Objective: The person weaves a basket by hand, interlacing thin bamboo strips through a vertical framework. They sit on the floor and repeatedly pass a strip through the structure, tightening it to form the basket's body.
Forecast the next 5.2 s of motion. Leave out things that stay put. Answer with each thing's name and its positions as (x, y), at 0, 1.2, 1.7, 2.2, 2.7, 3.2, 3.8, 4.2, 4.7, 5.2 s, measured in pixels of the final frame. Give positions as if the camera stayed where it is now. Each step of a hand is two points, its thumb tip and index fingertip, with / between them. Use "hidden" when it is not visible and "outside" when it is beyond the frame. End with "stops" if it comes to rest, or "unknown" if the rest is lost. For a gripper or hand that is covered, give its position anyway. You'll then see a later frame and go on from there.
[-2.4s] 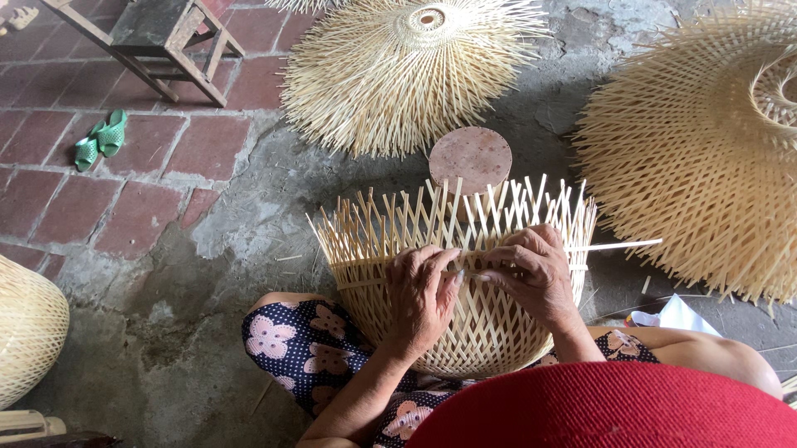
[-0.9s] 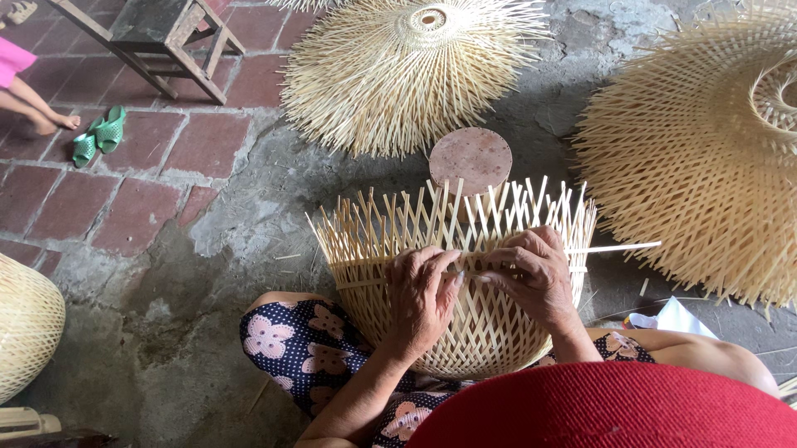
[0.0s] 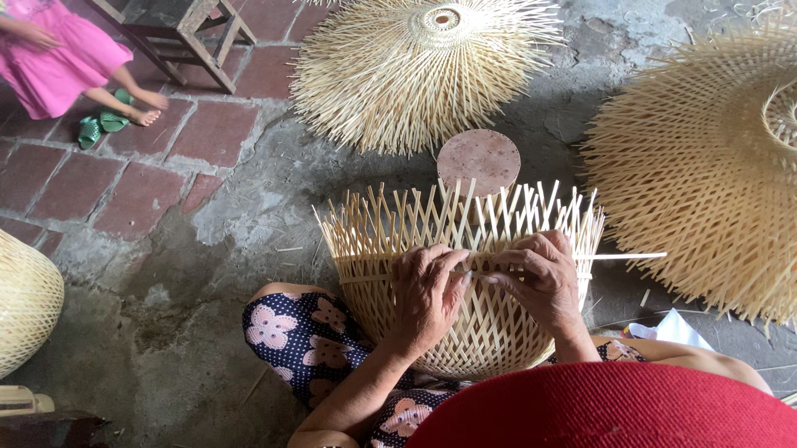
open-weave bamboo basket: (464, 279) (463, 281) (461, 282) (452, 277) (436, 277) (433, 275) (438, 274) stops
thin bamboo strip: (577, 258) (576, 261) (570, 262) (545, 268) (527, 275) (514, 270) (538, 270) (538, 267) (543, 264) (545, 264)
left hand: (467, 278)/(459, 252) (470, 279)/(461, 254) (467, 276)/(458, 253) (463, 283)/(453, 258) (459, 286)/(449, 262) (457, 287)/(445, 264) (455, 282)/(446, 260) (457, 281)/(448, 258) stops
right hand: (487, 282)/(497, 257) (488, 283)/(499, 259) (486, 283)/(497, 261) (495, 288)/(505, 270) (505, 281)/(516, 269) (517, 277)/(528, 269) (492, 279)/(500, 275) stops

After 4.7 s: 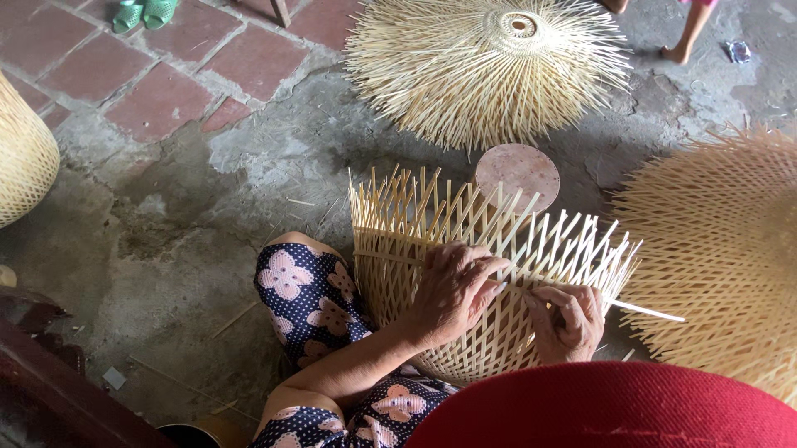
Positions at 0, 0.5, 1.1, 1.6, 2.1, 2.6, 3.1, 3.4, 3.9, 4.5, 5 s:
open-weave bamboo basket: (483, 276) (484, 277) (485, 277) (485, 276) (485, 275) (486, 275) (484, 277) (483, 279) (494, 280) stops
left hand: (498, 288)/(504, 261) (500, 288)/(505, 262) (501, 286)/(505, 260) (501, 286)/(506, 261) (502, 284)/(505, 258) (501, 285)/(505, 258) (499, 286)/(503, 260) (499, 285)/(503, 259) (499, 287)/(494, 247) (508, 291)/(503, 248) (509, 292)/(492, 242)
right hand: (528, 295)/(540, 292) (528, 295)/(542, 293) (530, 294)/(542, 292) (530, 293)/(542, 292) (530, 292)/(542, 291) (531, 294)/(542, 291) (530, 294)/(542, 291) (534, 293)/(542, 294) (599, 308)/(606, 318) (520, 248)/(528, 245) (521, 241)/(522, 235)

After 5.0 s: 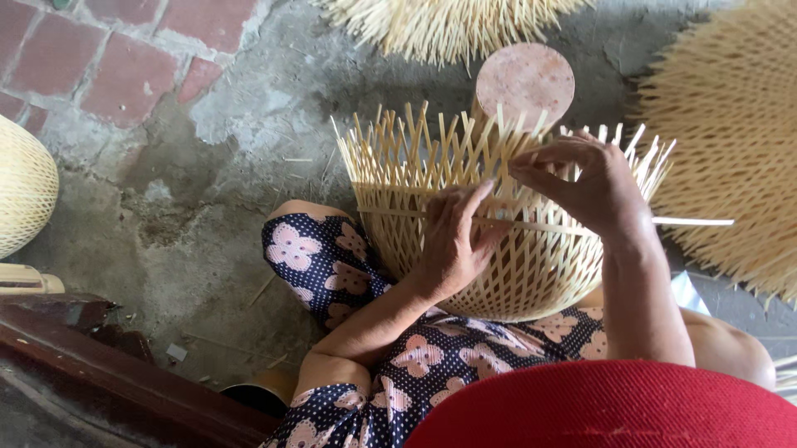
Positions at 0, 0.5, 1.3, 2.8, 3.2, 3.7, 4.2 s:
open-weave bamboo basket: (498, 218) (495, 217) (493, 217) (492, 217) (491, 214) (484, 212) (468, 209)
thin bamboo strip: (598, 217) (592, 215) (588, 216) (591, 217) (586, 213) (573, 220) (539, 217)
left hand: (512, 230)/(484, 183) (514, 231)/(490, 182) (513, 226)/(483, 180) (499, 228)/(462, 182) (499, 225)/(449, 183) (475, 221)/(424, 185) (473, 227)/(420, 184)
right hand: (516, 174)/(517, 166) (514, 166)/(518, 171) (500, 189)/(516, 178) (484, 174)/(494, 166) (471, 171)/(487, 167) (464, 167)/(482, 158) (456, 167)/(471, 154)

